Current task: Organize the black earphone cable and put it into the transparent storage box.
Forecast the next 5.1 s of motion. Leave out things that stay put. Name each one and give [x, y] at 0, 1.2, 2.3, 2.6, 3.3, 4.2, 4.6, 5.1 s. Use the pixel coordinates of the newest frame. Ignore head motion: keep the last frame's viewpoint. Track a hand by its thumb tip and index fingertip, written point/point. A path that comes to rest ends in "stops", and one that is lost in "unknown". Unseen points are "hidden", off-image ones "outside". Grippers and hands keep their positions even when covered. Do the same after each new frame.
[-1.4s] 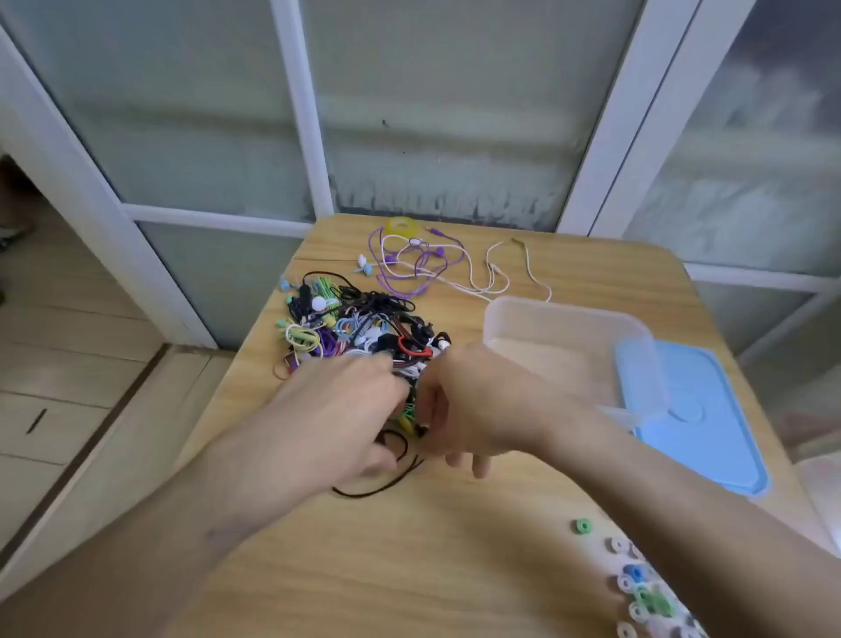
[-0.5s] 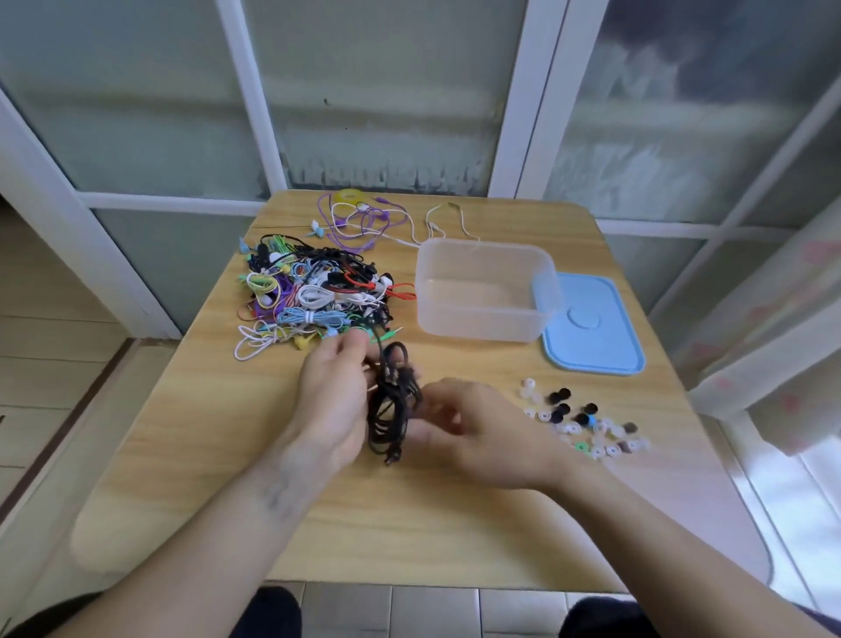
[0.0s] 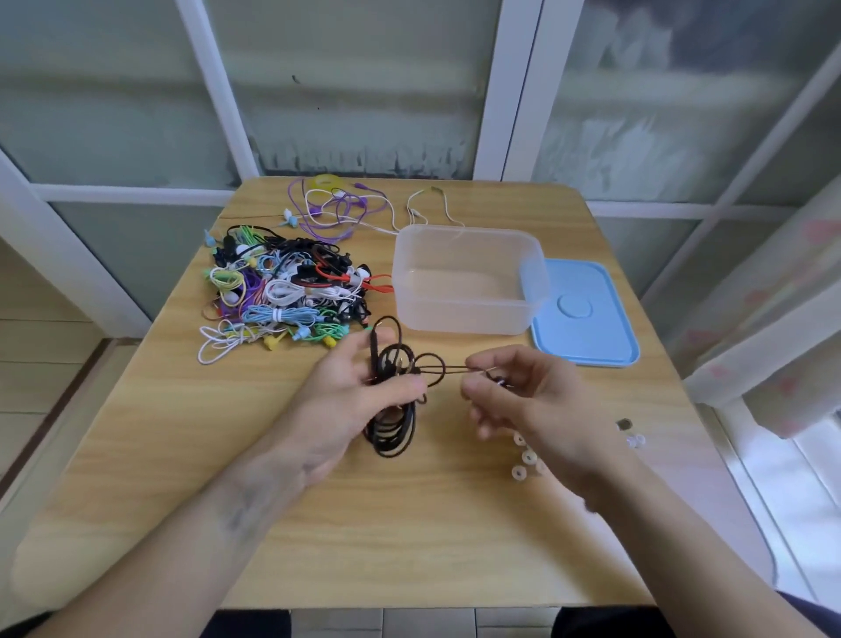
black earphone cable: [392, 392] [429, 440] [459, 471] [464, 466] [462, 468] [456, 472] [453, 490] [455, 497]
gray ear tip: hidden hidden hidden [537, 403] [543, 399] [534, 408] [547, 439] [557, 463]
left hand: [432, 396]/[406, 340] [474, 387]/[487, 386] [515, 403]/[523, 421] [515, 392]/[522, 417] [516, 415]/[525, 397] [513, 419]/[522, 400] [521, 445]/[542, 439] [530, 463]/[553, 454]
right hand: [464, 381]/[469, 372] [616, 400]/[596, 384] [624, 387]/[628, 379] [552, 420]/[545, 401] [550, 418]/[548, 395] [548, 414]/[531, 401] [552, 441]/[543, 437] [574, 480]/[550, 454]

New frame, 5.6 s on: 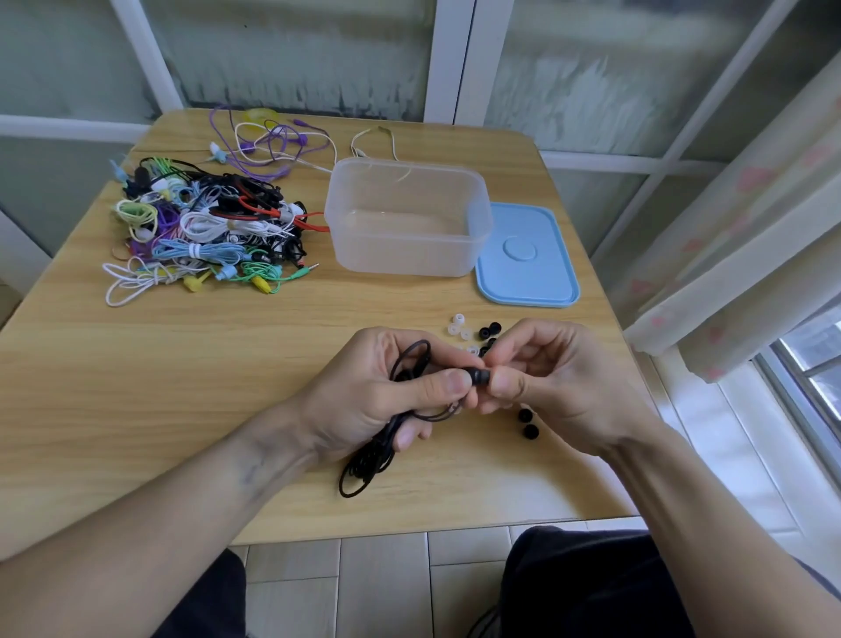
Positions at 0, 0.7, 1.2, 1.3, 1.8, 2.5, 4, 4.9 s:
black earphone cable: [386, 424] [395, 409] [403, 398] [406, 404] [407, 415] [405, 413] [400, 417] [401, 419]
gray ear tip: [484, 378] [475, 339] [490, 330] [492, 335] [491, 353] hidden hidden hidden
left hand: [473, 390]/[485, 377] [463, 351]/[473, 343] [464, 341]/[469, 329] [475, 341]/[476, 338] [476, 363]/[485, 354] [479, 370]/[491, 340] [473, 360]/[465, 353] [469, 355]/[463, 347]
right hand: [490, 380]/[486, 367] [484, 351]/[477, 334] [509, 339]/[483, 319] [504, 343]/[486, 327] [495, 361]/[488, 345] [547, 355]/[535, 349] [490, 345]/[488, 340] [485, 355]/[485, 339]

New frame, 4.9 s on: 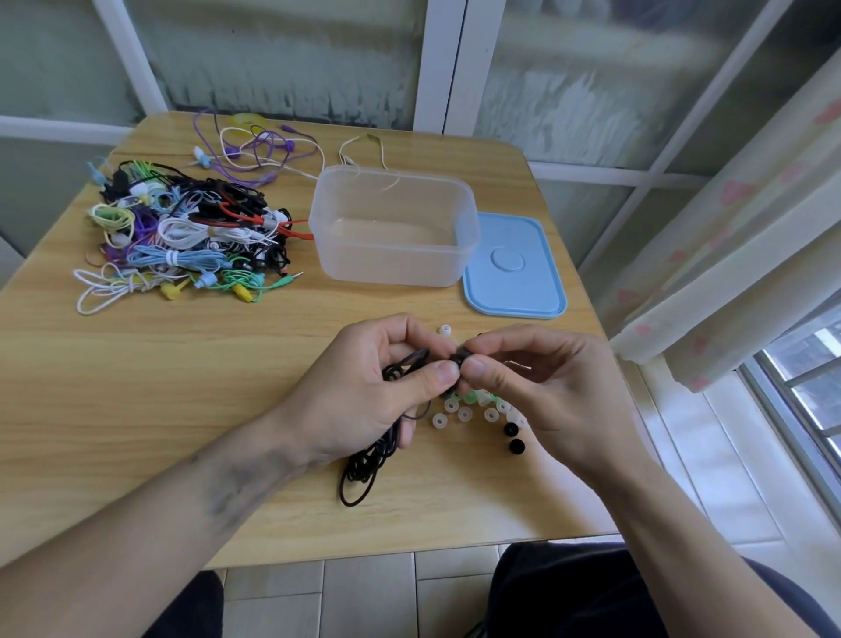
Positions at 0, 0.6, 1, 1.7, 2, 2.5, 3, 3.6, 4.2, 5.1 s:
black earphone cable: [382, 434] [377, 428] [376, 431] [377, 424] [375, 425] [372, 424] [377, 409] [346, 423] [353, 413] [356, 343]
gray ear tip: [463, 354] [460, 346] [456, 352] [472, 339] [468, 342] [461, 344] [454, 351] [449, 368] [439, 351] [474, 198]
left hand: [453, 368]/[448, 360] [448, 362]/[443, 354] [448, 361]/[445, 357] [451, 360]/[453, 356] [450, 355]/[452, 355] [447, 354]/[449, 351] [445, 358]/[442, 350] [441, 371]/[431, 367] [434, 354]/[415, 350] [405, 315]/[422, 300]
right hand: [470, 369]/[470, 352] [467, 360]/[465, 342] [461, 362]/[461, 351] [484, 344]/[464, 345] [479, 349]/[460, 351] [476, 359]/[465, 349] [459, 368]/[463, 355] [461, 371]/[449, 361] [450, 351]/[435, 353] [470, 317]/[468, 313]

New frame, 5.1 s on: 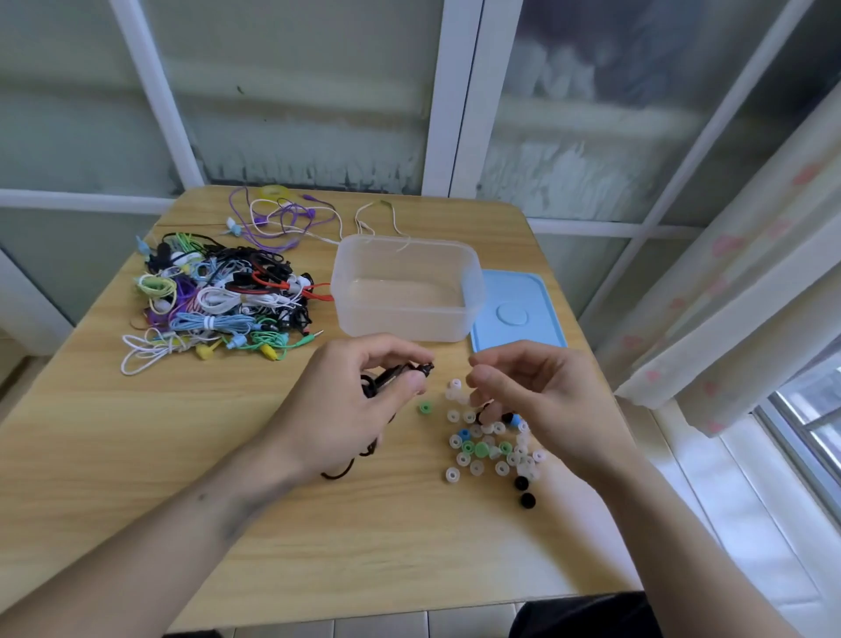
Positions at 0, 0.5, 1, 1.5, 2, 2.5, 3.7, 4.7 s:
black earphone cable: [374, 401] [384, 381] [411, 314] [377, 374] [362, 429] [367, 432] [359, 486] [397, 433]
gray ear tip: [479, 263] [488, 213] [478, 242] [461, 289] [430, 375] [438, 377] [453, 418] hidden
left hand: [419, 375]/[434, 361] [435, 302]/[454, 312] [462, 245]/[466, 246] [439, 288]/[441, 279] [424, 395]/[418, 382] [432, 395]/[421, 387] [439, 419]/[442, 421] [411, 410]/[429, 409]
right hand: [478, 375]/[476, 370] [544, 269]/[539, 260] [495, 217]/[484, 213] [468, 217]/[463, 230] [444, 381]/[442, 383] [451, 389]/[446, 376] [463, 419]/[458, 405] [438, 428]/[446, 436]

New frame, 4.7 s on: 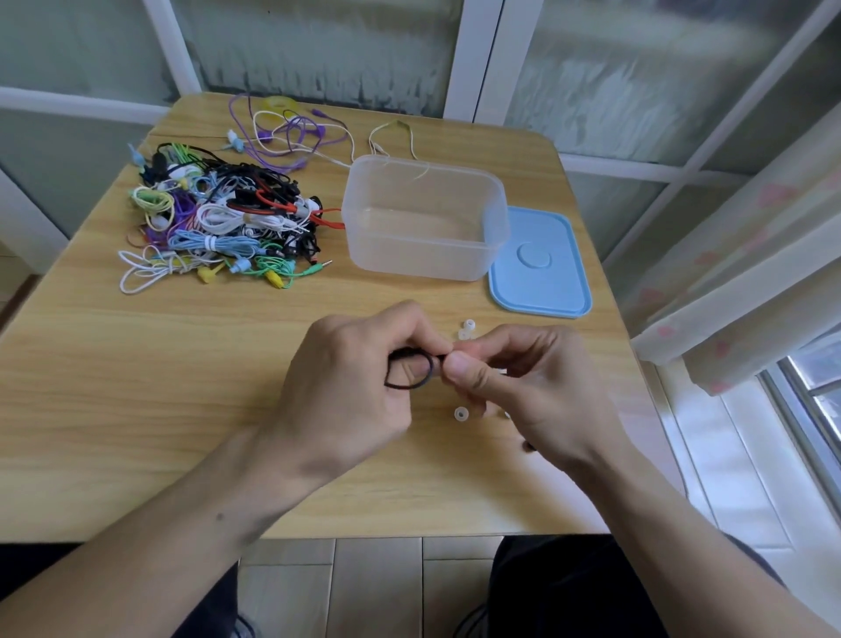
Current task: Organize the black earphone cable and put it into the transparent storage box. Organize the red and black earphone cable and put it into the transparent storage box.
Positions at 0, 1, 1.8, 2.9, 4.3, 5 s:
black earphone cable: [410, 370] [376, 415] [372, 419] [384, 192] hidden [397, 215]
red and black earphone cable: [293, 208] [293, 208] [293, 208] hidden [266, 179] [382, 272]
white earphone bundle: [273, 224] [273, 224] [273, 224] hidden [279, 221] [341, 293]
gray ear tip: hidden [464, 364] [463, 348] hidden hidden hidden
left hand: [425, 347]/[445, 347] [460, 366]/[451, 344] [449, 343]/[459, 322] [318, 163]/[335, 143] [257, 214]/[239, 129] [323, 303]/[328, 221]
right hand: [453, 367]/[460, 375] [468, 364]/[464, 360] [470, 354]/[456, 323] [381, 198]/[395, 190] [312, 196]/[312, 179] [385, 271]/[387, 273]

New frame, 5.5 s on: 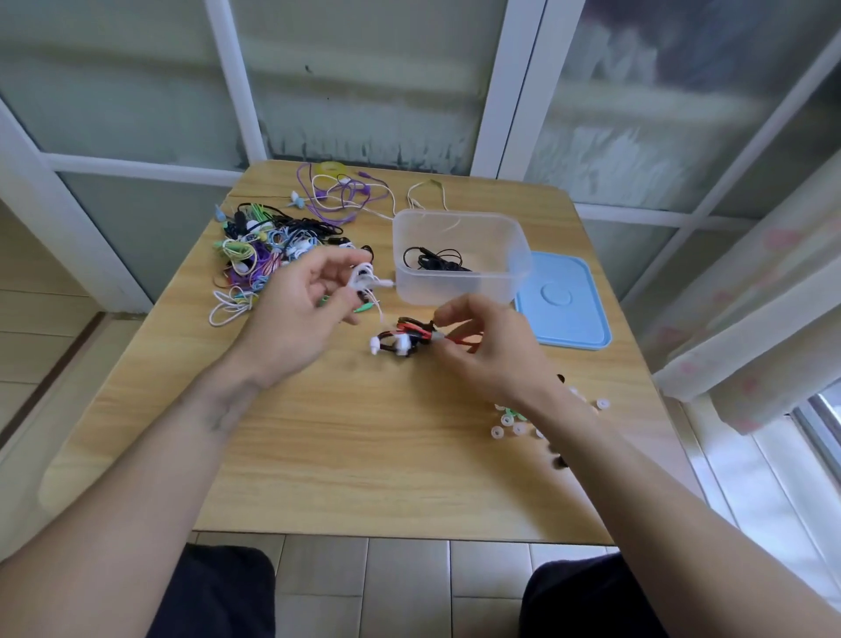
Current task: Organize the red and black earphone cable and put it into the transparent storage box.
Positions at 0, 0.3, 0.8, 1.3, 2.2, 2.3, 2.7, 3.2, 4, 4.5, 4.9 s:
red and black earphone cable: [423, 334] [434, 338] [459, 362] [510, 391] [523, 401] [524, 402] [514, 396] [509, 421] [504, 429] [503, 428] [498, 432]
white earphone bundle: [364, 280] [334, 287] [328, 314] stops
black ear tip: [559, 462] [559, 462] [559, 462] [561, 459] [540, 416] [537, 411] [527, 390] [527, 397] [519, 405] [515, 404] [513, 410]
left hand: [352, 291]/[366, 257] [333, 297]/[342, 263] [479, 373]/[480, 362] [496, 370]/[515, 381] [498, 398]/[520, 391] [511, 404]/[527, 392] [507, 407]/[494, 361] [507, 420]/[502, 401] [490, 421]/[510, 404] [491, 414]/[506, 399] [489, 420]/[503, 406]
right hand: [435, 337]/[438, 325] [466, 326]/[466, 326] [494, 347]/[497, 347] [554, 478]/[570, 448] [533, 409]/[538, 385] [531, 405]/[525, 386] [541, 400]/[530, 380] [547, 410]/[535, 393] [534, 415]/[520, 401] [531, 419]/[516, 402] [526, 427]/[516, 415]

